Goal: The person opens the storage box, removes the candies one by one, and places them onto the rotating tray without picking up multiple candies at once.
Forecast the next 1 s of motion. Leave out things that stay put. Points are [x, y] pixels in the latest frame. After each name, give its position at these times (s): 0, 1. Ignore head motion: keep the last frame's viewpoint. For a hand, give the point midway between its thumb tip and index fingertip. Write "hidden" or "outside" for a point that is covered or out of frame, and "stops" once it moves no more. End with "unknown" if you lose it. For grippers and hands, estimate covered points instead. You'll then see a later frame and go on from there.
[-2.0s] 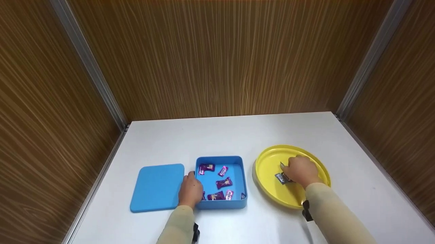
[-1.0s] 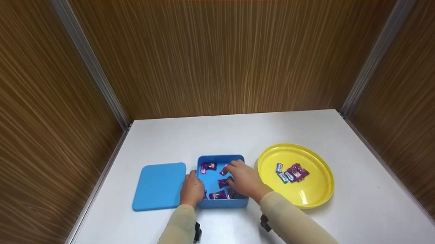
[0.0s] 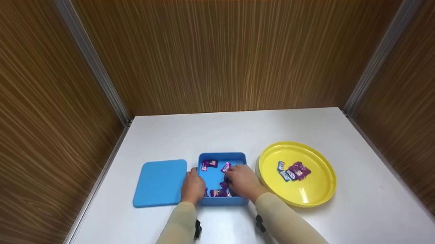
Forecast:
dark purple wrapped candy: [225, 184] [235, 164]
right hand: [230, 178] [235, 164]

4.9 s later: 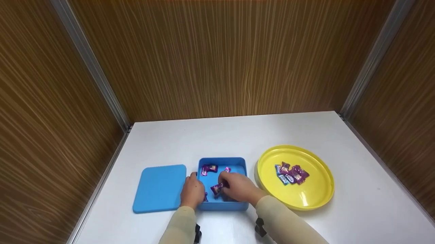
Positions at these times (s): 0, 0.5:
dark purple wrapped candy: [217, 188] [236, 161]
right hand: [224, 184] [240, 158]

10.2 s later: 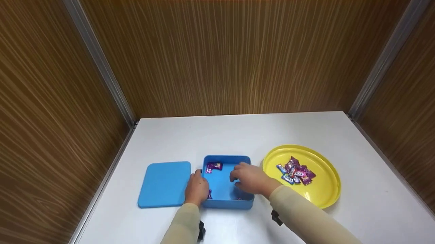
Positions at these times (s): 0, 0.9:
right hand: [236, 181] [239, 195]

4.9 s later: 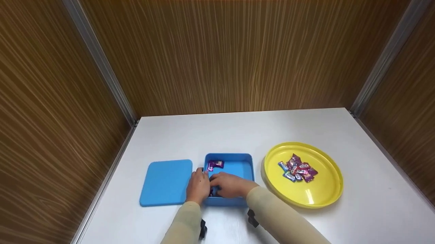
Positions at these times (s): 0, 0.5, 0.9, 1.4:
dark purple wrapped candy: [211, 192] [216, 189] [220, 192] [228, 177]
right hand: [215, 189] [216, 190] [227, 187] [235, 174]

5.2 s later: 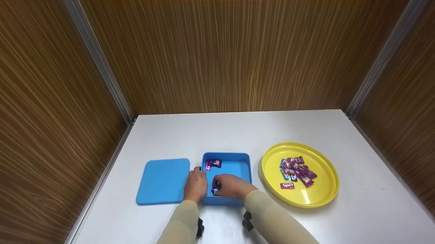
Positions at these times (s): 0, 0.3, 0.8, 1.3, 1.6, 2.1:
dark blue and white wrapped candy: [215, 190] [215, 191] [215, 191] [217, 191] [218, 192] [227, 173]
right hand: [218, 189] [218, 188] [218, 188] [222, 188] [224, 189] [230, 173]

